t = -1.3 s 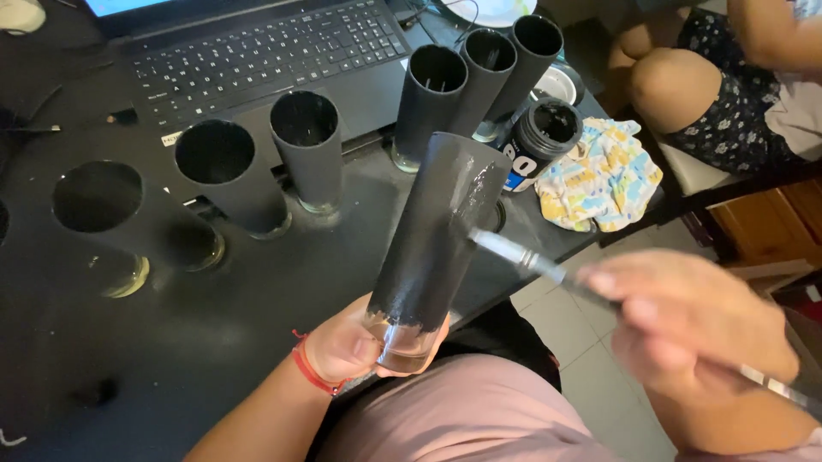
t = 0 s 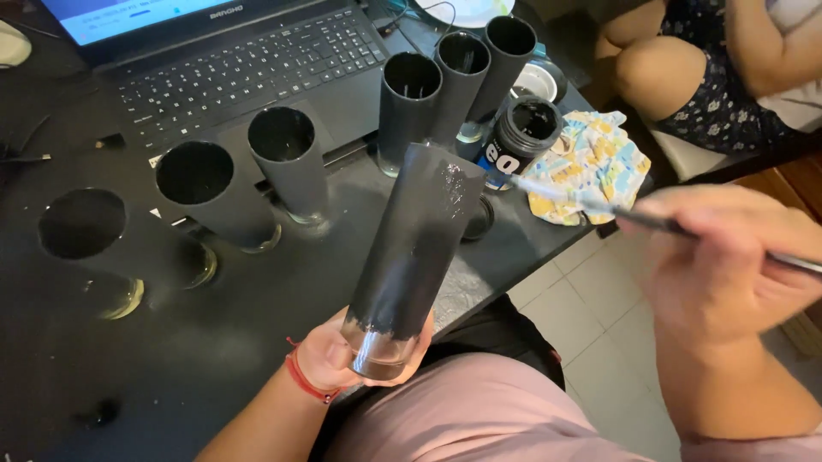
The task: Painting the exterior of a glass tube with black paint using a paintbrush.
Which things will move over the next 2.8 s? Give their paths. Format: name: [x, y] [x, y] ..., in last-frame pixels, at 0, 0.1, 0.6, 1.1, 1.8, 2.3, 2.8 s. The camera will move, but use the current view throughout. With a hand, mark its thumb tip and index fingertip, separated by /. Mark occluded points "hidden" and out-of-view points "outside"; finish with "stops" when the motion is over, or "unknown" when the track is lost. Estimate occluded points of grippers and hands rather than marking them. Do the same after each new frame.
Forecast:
black-painted tall glass: [412, 261] [412, 261] [419, 264] [425, 269] [431, 269] [440, 269] [444, 261]
black-handled paintbrush: [674, 226] [654, 270] [666, 267] [653, 303] [675, 234] [710, 268] [632, 338]
left hand: [365, 356]/[418, 340] [364, 353]/[415, 338] [365, 353]/[407, 342] [364, 370]/[401, 358] [391, 374]/[400, 345] [418, 375]/[399, 350] [420, 363]/[394, 341]
right hand: [718, 249]/[673, 224] [713, 263]/[663, 248] [731, 270]/[687, 253] [731, 294]/[686, 279] [737, 277]/[697, 260] [729, 296]/[697, 286] [662, 368]/[630, 343]

